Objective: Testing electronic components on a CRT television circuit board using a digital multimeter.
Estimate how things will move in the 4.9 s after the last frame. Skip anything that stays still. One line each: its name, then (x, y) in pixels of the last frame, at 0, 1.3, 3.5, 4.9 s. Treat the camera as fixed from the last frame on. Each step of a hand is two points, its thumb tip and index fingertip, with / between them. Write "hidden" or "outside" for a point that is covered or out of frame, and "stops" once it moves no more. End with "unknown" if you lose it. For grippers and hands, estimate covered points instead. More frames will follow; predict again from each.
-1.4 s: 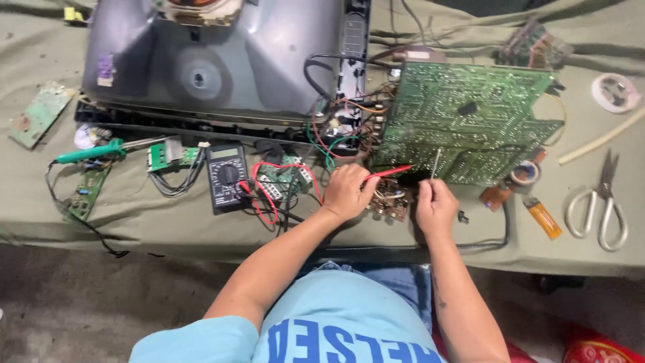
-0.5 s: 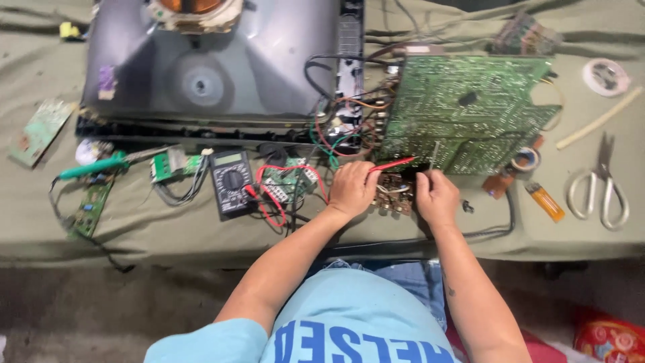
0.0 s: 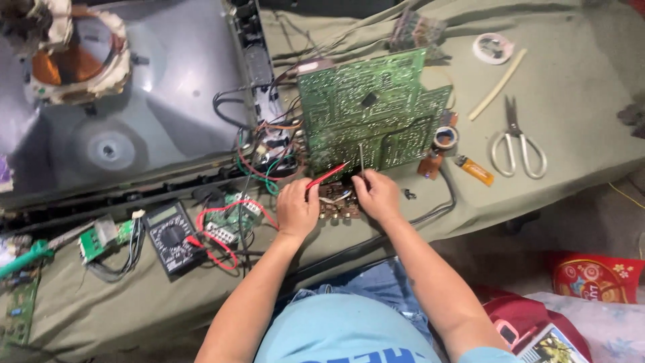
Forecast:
red multimeter probe: (326, 176) (328, 185) (325, 187) (332, 190)

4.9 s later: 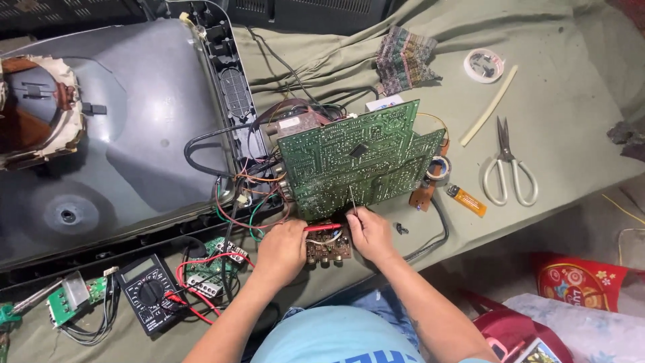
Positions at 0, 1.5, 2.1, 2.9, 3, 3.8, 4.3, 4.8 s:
red multimeter probe: (321, 228) (276, 210) (280, 214) (284, 213) stops
black multimeter probe with long metal tip: (355, 208) (353, 207) (353, 207) (353, 206) (353, 207) (352, 207) (328, 220) (320, 215)
left hand: (305, 233)/(305, 230) (264, 225)/(264, 209) (284, 221)/(281, 215) (283, 224)/(283, 213) (284, 225)/(285, 214) stops
right hand: (349, 215)/(347, 219) (347, 214)/(346, 216) (347, 214)/(346, 216) (347, 214)/(346, 216) (347, 214)/(346, 216) (347, 215)/(345, 216) (322, 230)/(322, 216) (318, 225)/(315, 216)

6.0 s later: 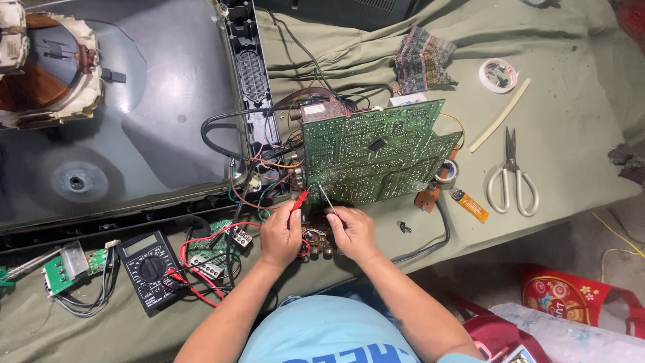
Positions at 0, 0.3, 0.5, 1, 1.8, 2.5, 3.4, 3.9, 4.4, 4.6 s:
black multimeter probe with long metal tip: (332, 206) (335, 207) (334, 206) (331, 208) (340, 208) (342, 208) (342, 208) (340, 208) (346, 205) (345, 205)
right hand: (330, 214)/(325, 211) (334, 214)/(327, 214) (332, 212)/(327, 214) (332, 215)/(328, 216) (339, 216)/(336, 216) (341, 216)/(337, 215) (342, 214)/(338, 220) (342, 215)/(338, 220) (346, 213)/(340, 216) (347, 214)/(341, 216)

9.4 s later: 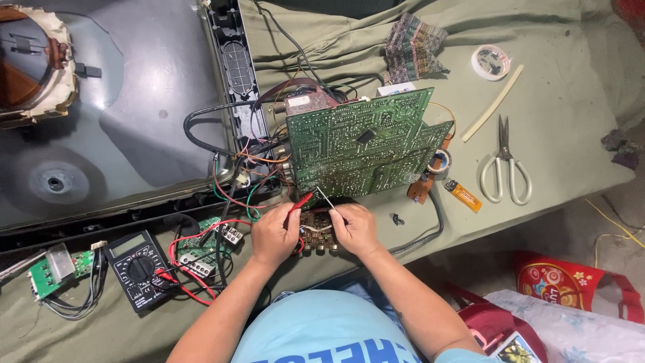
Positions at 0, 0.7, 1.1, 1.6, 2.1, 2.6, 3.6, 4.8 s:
right hand: (332, 210)/(331, 218) (332, 210)/(331, 217) (332, 209)/(332, 218) (337, 210)/(334, 218) (338, 210)/(337, 221) (338, 210)/(336, 220) (340, 218)/(334, 212) (343, 219)/(336, 210)

